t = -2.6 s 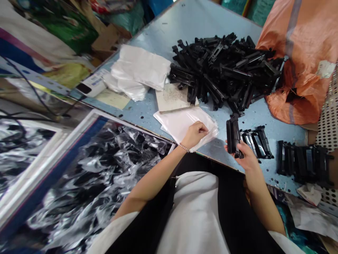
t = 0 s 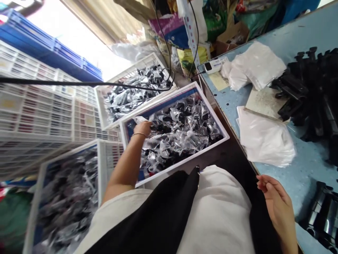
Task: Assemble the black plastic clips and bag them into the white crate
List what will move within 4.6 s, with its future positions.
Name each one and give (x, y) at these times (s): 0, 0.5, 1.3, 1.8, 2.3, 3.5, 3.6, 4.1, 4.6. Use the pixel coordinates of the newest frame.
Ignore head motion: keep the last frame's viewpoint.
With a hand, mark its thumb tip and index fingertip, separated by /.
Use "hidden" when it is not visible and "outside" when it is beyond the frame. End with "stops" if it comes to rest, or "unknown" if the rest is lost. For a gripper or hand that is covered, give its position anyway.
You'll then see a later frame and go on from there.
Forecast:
black plastic clip pair: (317, 208) (320, 204) (299, 167) (307, 161) (299, 159) (264, 142) (256, 145) hidden hidden
small clear plastic bag: hidden hidden (267, 149) (269, 149) (269, 148) (267, 139) (259, 140) hidden hidden
small clear plastic bag: hidden hidden hidden hidden hidden hidden (264, 168) (241, 151) (271, 165)
left hand: (156, 130)/(158, 128) (199, 140)/(198, 142) (267, 145)/(260, 145) (262, 140)/(256, 137) (256, 138)/(263, 141) (266, 169)/(280, 161) (259, 162)/(268, 152) (191, 130)/(192, 128) (263, 158)/(260, 158)
right hand: (266, 182)/(264, 177) (310, 208)/(336, 206) (306, 178)/(289, 169) (309, 169)/(302, 169) (303, 168)/(296, 169) (261, 167)/(261, 155) (261, 165)/(260, 155) (249, 162)/(252, 151) (283, 173)/(286, 163)

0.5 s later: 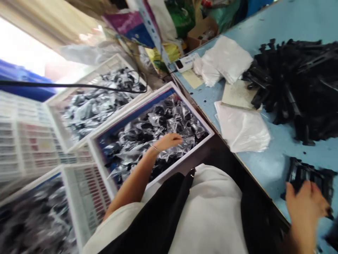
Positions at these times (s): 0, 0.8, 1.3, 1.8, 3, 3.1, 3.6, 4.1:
black plastic clip pair: (296, 176) (274, 149) (280, 142) (274, 141) (243, 132) (236, 136) hidden hidden
small clear plastic bag: hidden (246, 138) (248, 138) (248, 137) (244, 129) (237, 131) hidden hidden
small clear plastic bag: hidden hidden hidden hidden hidden (246, 156) (224, 144) (252, 153)
left hand: (183, 142)/(182, 144) (246, 135)/(241, 135) (241, 131)/(235, 129) (235, 129)/(242, 131) (246, 158)/(257, 148) (239, 152)/(245, 142) (173, 133)/(174, 131) (245, 147)/(243, 148)
right hand: (288, 182)/(307, 175) (279, 158)/(266, 153) (282, 149)/(277, 150) (277, 150)/(272, 152) (243, 157)/(241, 145) (243, 154)/(241, 145) (234, 153)/(235, 143) (263, 157)/(264, 147)

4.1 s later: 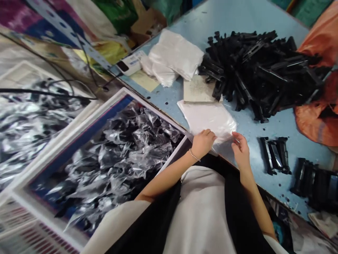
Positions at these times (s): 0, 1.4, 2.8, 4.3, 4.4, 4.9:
black plastic clip pair: (270, 155) (265, 154) (206, 163) hidden hidden hidden
black plastic clip pair: (283, 155) (283, 155) (283, 155) (270, 152) (267, 148) (228, 137)
small clear plastic bag: (223, 141) (244, 159) (211, 158) hidden hidden hidden
small clear plastic bag: hidden hidden hidden (216, 130) (214, 128) (209, 130)
left hand: (216, 138)/(214, 139) (241, 152)/(242, 155) (205, 171)/(212, 159) (210, 124)/(207, 124) (209, 121)/(206, 120) (204, 117)/(210, 117)
right hand: (232, 143)/(231, 133) (267, 165)/(274, 160) (216, 173)/(210, 171) (275, 156)/(279, 148) (262, 153)/(270, 145) (236, 142)/(222, 143)

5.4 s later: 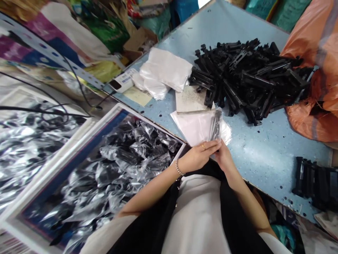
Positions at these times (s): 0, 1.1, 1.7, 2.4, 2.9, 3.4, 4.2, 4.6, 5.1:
black plastic clip pair: hidden hidden (278, 118) outside (306, 149) (315, 167) stops
black plastic clip pair: hidden hidden hidden (277, 121) (277, 121) (268, 132) (259, 137) (250, 157) (257, 158)
black plastic clip pair: hidden hidden hidden (289, 117) (289, 117) (289, 117) (289, 117) (290, 115) (305, 148)
left hand: (210, 153)/(224, 144) (153, 141)/(150, 139) (240, 140)/(238, 134) (274, 156)/(268, 160) (258, 143)/(248, 135) (263, 134)/(259, 132) (264, 135)/(253, 131) (246, 149)/(245, 138) (282, 149)/(272, 148)
right hand: (214, 140)/(212, 140) (221, 153)/(219, 152) (261, 124)/(256, 128) (270, 148)/(266, 146) (252, 158)/(247, 161) (274, 137)/(262, 145) (251, 154)/(247, 156) (282, 118)/(285, 118) (292, 156)/(283, 149)

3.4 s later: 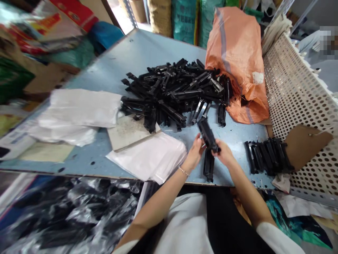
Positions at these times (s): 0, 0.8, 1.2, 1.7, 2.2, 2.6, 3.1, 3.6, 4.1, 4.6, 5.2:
black plastic clip pair: (208, 135) (196, 145) (204, 162) (208, 160) (212, 159) (216, 157) stops
black plastic clip pair: (222, 114) (222, 114) (223, 113) (208, 149) (195, 149) (192, 159) (206, 171) stops
black plastic clip pair: (200, 111) (200, 111) (200, 111) (200, 111) (200, 111) (200, 111) (200, 111) (199, 141) (201, 162) (192, 154) (196, 164)
left hand: (203, 139)/(205, 136) (201, 141)/(197, 139) (202, 155)/(199, 146) (213, 149)/(213, 149) (199, 141)/(202, 146) (192, 150)/(189, 145) (194, 155)/(197, 147) (186, 141)/(197, 133) (210, 159)/(205, 152) (199, 145)/(193, 144) (195, 158)/(193, 147)
right hand: (216, 137)/(212, 146) (200, 161)/(201, 164) (221, 116)/(225, 114) (224, 151)/(220, 146) (199, 171)/(202, 165) (204, 124)/(201, 127) (197, 118)/(207, 112) (206, 143)/(195, 149) (205, 153)/(209, 149) (192, 177)/(195, 175) (207, 111)/(208, 112)

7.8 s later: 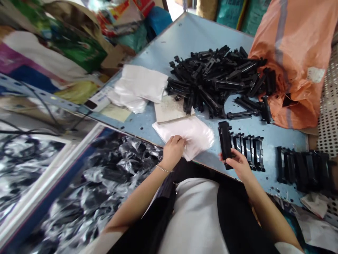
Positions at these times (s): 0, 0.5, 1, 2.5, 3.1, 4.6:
black plastic clip pair: (232, 145) (232, 145) (232, 145) (232, 145) (232, 145) (222, 147)
black plastic clip pair: (226, 144) (185, 123) (183, 125) (178, 150) (130, 165) hidden
small clear plastic bag: (194, 143) (183, 143) (181, 145) (181, 138) (145, 155) hidden
left hand: (185, 142)/(186, 143) (174, 135)/(178, 135) (177, 135)/(171, 134) (171, 137)/(180, 127) (153, 175)/(160, 167) (181, 136)/(185, 137)
right hand: (225, 159)/(224, 152) (194, 134)/(194, 135) (191, 134)/(188, 134) (198, 150)/(190, 164) (181, 173)/(177, 166) (220, 158)/(225, 149)

